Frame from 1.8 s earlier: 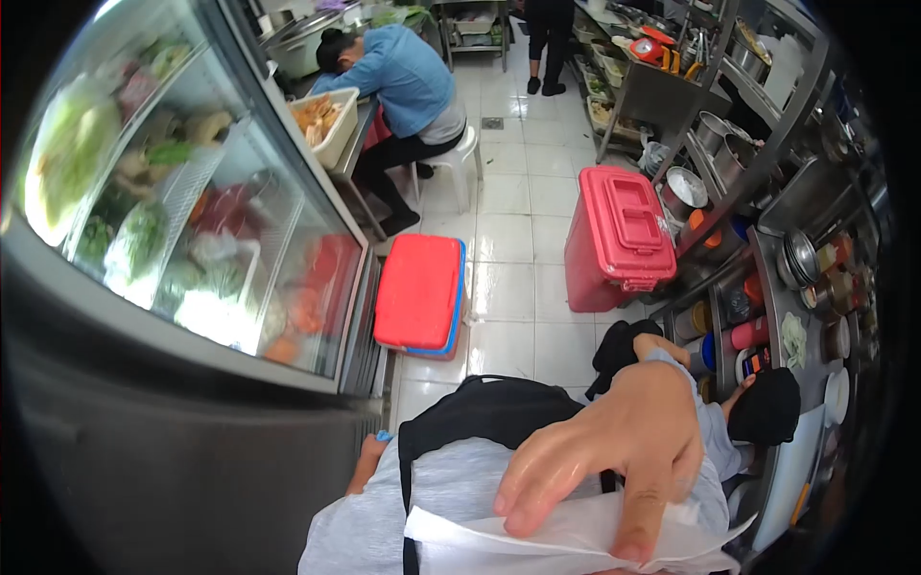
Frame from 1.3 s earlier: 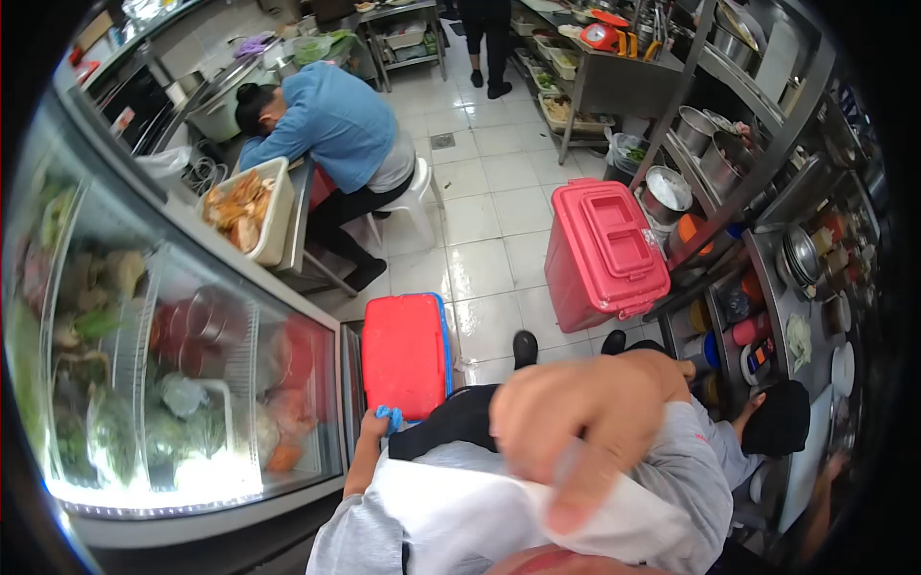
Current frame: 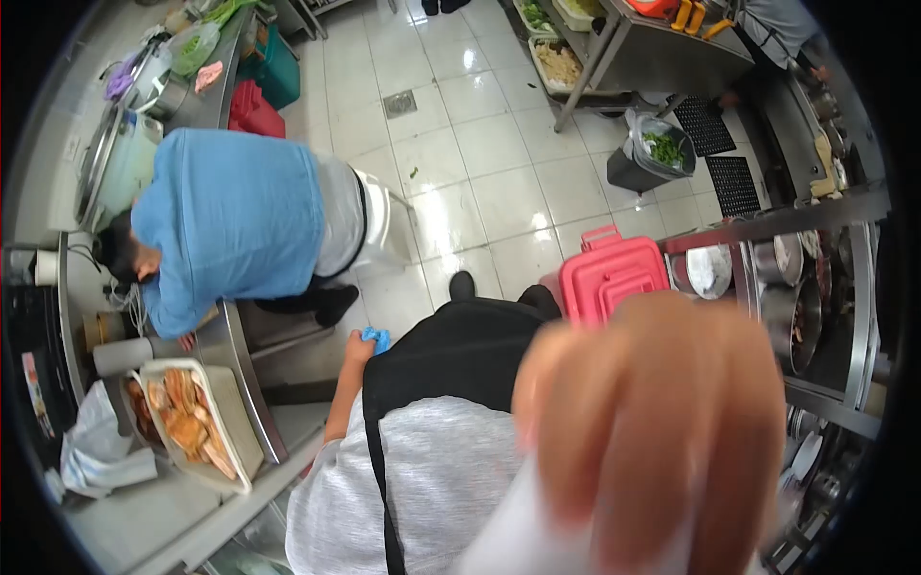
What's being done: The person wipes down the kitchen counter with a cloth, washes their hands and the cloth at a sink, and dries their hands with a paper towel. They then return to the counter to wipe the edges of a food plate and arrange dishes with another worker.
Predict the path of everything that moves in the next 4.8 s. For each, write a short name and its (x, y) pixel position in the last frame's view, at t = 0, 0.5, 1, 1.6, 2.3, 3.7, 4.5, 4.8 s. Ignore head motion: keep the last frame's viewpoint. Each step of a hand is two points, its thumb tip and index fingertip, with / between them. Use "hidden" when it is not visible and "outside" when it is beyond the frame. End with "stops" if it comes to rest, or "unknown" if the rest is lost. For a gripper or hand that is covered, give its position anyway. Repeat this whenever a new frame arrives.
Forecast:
white paper towel: (532, 535) (494, 78) outside outside outside outside outside outside
blue cleaning cloth: (376, 339) (368, 266) outside outside outside (327, 32) (349, 31) (385, 18)
left hand: (371, 341)/(363, 336) (360, 264)/(357, 259) outside outside outside (319, 30)/(332, 24) (341, 27)/(355, 24) (378, 13)/(392, 12)
right hand: (652, 477)/(569, 461) (519, 56)/(505, 52) outside outside outside outside outside outside

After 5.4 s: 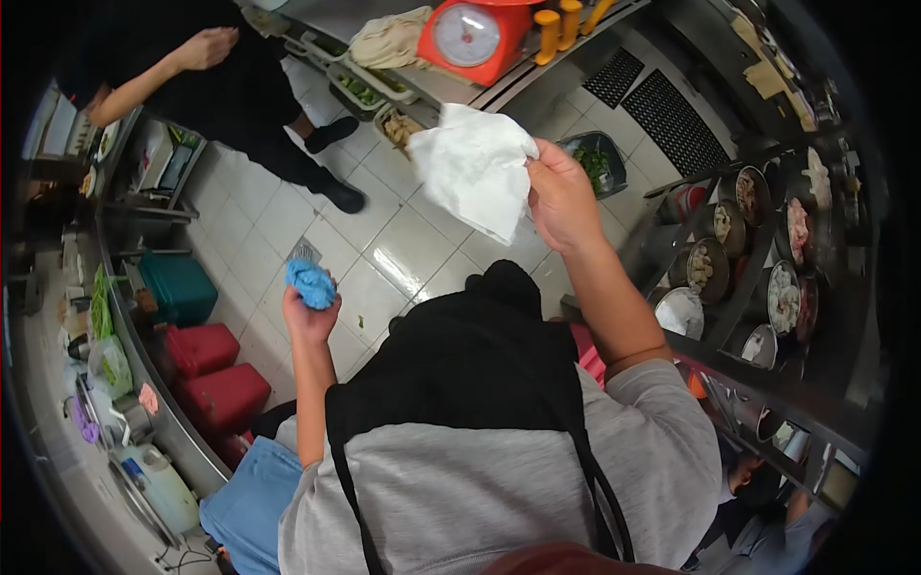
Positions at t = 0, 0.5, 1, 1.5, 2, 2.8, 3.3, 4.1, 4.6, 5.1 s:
white paper towel: (475, 168) (593, 165) (586, 161) hidden hidden hidden hidden hidden hidden hidden
blue cleaning cloth: (311, 283) (302, 331) (283, 338) (223, 380) (165, 328) (109, 252) (96, 193) (96, 143) (106, 109) (116, 95)
white plate of beef, broccoli and rice: (107, 135) (107, 135) (107, 135) (107, 135) (107, 135) (107, 135) (107, 135) (107, 135) (107, 135) (126, 136)
left hand: (297, 280)/(311, 267) (291, 328)/(299, 319) (281, 338)/(275, 339) (212, 378)/(213, 372) (163, 338)/(166, 337) (104, 257)/(104, 258) (88, 201)/(87, 199) (93, 143)/(93, 145) (90, 142)/(90, 143) (102, 161)/(104, 162)
right hand: (520, 158)/(503, 143) (609, 164)/(610, 158) (505, 235)/(507, 226) (266, 292)/(269, 287) (162, 310)/(164, 308) (115, 244)/(116, 243) (100, 182)/(101, 179) (98, 140)/(97, 144) (105, 91)/(105, 95) (115, 76)/(111, 87)

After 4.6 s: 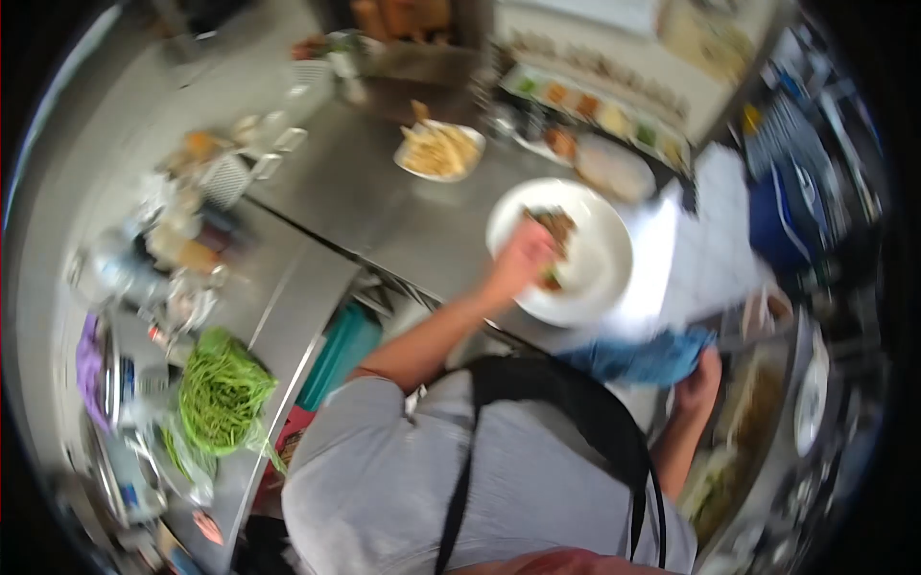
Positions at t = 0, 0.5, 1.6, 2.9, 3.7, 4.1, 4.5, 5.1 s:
blue cleaning cloth: (645, 359) (673, 304) (646, 222) (645, 222) (655, 228) (663, 232) (650, 254) (646, 270)
white plate of beef, broccoli and rice: (560, 252) (555, 254) (561, 271) (561, 271) (563, 269) (562, 266) stops
left hand: (550, 252)/(546, 248) (492, 237)/(492, 232) (511, 212)/(515, 210) stops
right hand: (703, 354)/(691, 332) (724, 286)/(700, 271) (583, 178)/(585, 186) (585, 205)/(572, 200) (609, 224)/(600, 222) (630, 227)/(615, 221) (641, 255)/(627, 254) (625, 310)/(613, 315)

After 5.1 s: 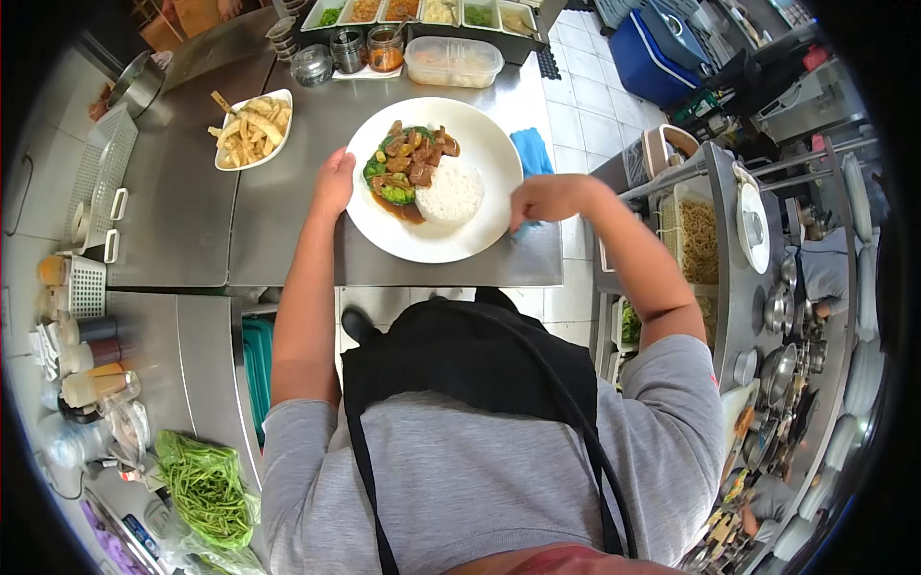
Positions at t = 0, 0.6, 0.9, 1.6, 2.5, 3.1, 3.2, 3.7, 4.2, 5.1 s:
blue cleaning cloth: (530, 158) (525, 236) (541, 213) (522, 240) (528, 210) (528, 216) (530, 217) (529, 190) (534, 187) (520, 210)
white plate of beef, broccoli and rice: (433, 180) (433, 178) (424, 177) (425, 176) (425, 198) (428, 199) (429, 199) (427, 191) (428, 185) (421, 173)
left hand: (349, 154)/(350, 149) (348, 154)/(348, 149) (340, 157)/(341, 152) (341, 167)/(339, 160) (336, 173)/(328, 169) (353, 144)/(357, 137) (353, 145)/(356, 137) (348, 148)/(352, 142) (344, 149)/(347, 144) (343, 210)/(345, 211)
right hand: (523, 210)/(511, 220) (525, 219)/(510, 219) (486, 233)/(489, 234) (519, 200)/(511, 195) (500, 147)/(489, 144) (501, 165)/(487, 163) (510, 179)/(498, 180) (499, 135)/(488, 129) (514, 126)/(500, 122) (502, 143)/(491, 141)

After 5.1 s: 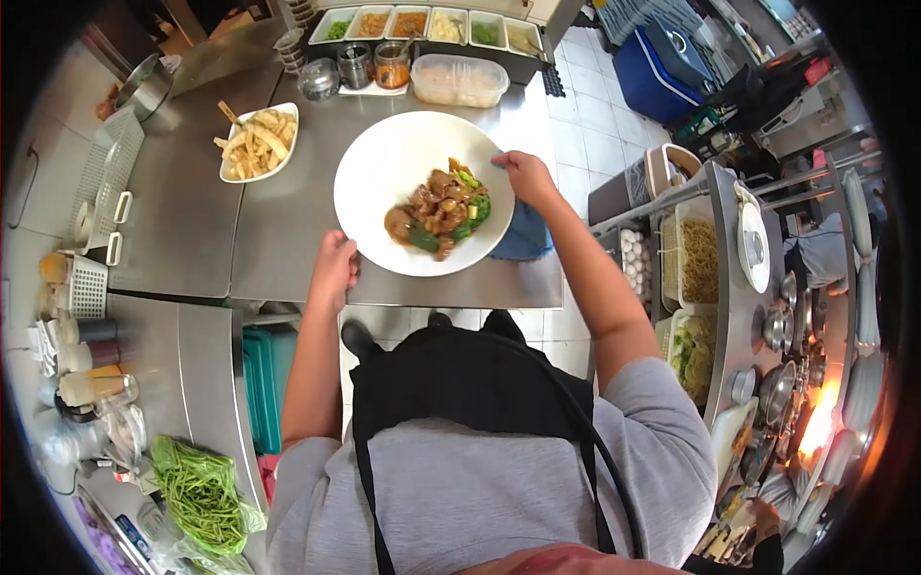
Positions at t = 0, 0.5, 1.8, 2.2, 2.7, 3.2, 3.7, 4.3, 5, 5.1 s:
blue cleaning cloth: (522, 233) (525, 222) (508, 226) (518, 207) (516, 212) (497, 256) (329, 262) (305, 155) (294, 221) (288, 211)
white plate of beef, broccoli and rice: (424, 193) (427, 194) (410, 181) (411, 188) (411, 187) (411, 179) stops
left hand: (346, 229)/(349, 229) (336, 168)/(339, 163) (356, 230)/(360, 228) (392, 254)/(399, 267) (396, 254)/(412, 261) (453, 305)/(456, 293) (299, 204)/(300, 203) (350, 152)/(360, 149) (347, 221)/(354, 219) (342, 214)/(351, 213)
right hand: (506, 165)/(495, 163) (515, 181)/(495, 178) (504, 230)/(496, 215) (507, 143)/(491, 137) (520, 202)/(510, 197) (457, 279)/(454, 269) (455, 278)/(455, 267) (454, 245)/(457, 236) (449, 245)/(446, 243) (449, 245)/(446, 243)

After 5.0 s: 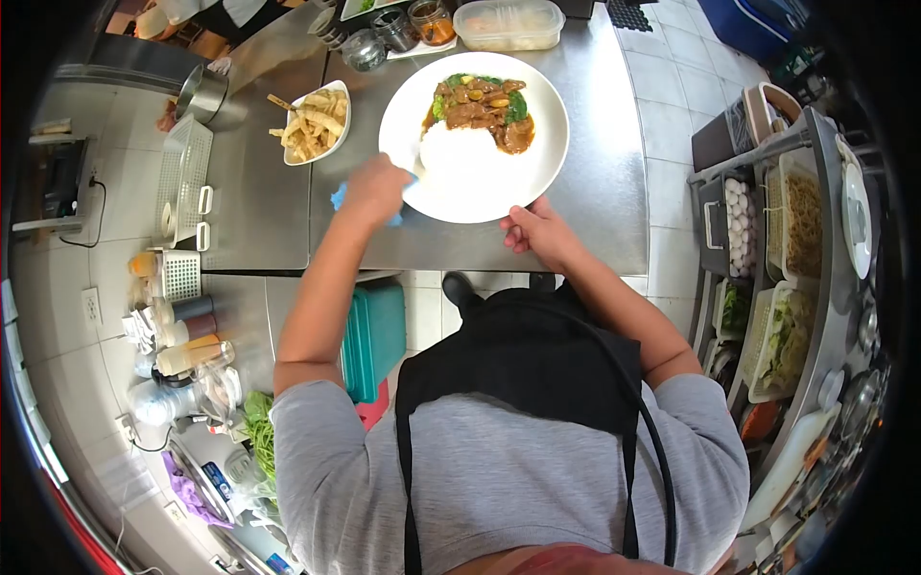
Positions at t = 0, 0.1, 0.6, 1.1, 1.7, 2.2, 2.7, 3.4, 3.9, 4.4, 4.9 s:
blue cleaning cloth: (350, 198) (342, 189) (361, 195) (358, 194) (378, 172) (474, 254) (582, 201) (589, 192) (571, 185) (568, 192) (574, 128)
white plate of beef, broccoli and rice: (473, 137) (474, 137) (474, 138) (471, 139) (469, 140) (465, 134) (460, 136) (455, 136) (455, 135) (462, 135) (468, 133)
left hand: (403, 191)/(412, 187) (398, 184)/(408, 181) (413, 199)/(424, 195) (395, 193)/(407, 188) (371, 134)/(376, 128) (452, 227)/(462, 220) (433, 201)/(449, 198) (436, 204)/(438, 191) stops
right hand: (512, 207)/(513, 204) (512, 207)/(512, 203) (514, 207)/(514, 201) (518, 206)/(515, 198) (518, 205)/(512, 197) (478, 252)/(487, 246) (615, 131)/(605, 131) (555, 154)/(545, 159) (575, 153)/(560, 135) (556, 139)/(539, 124) (549, 61)/(534, 48)

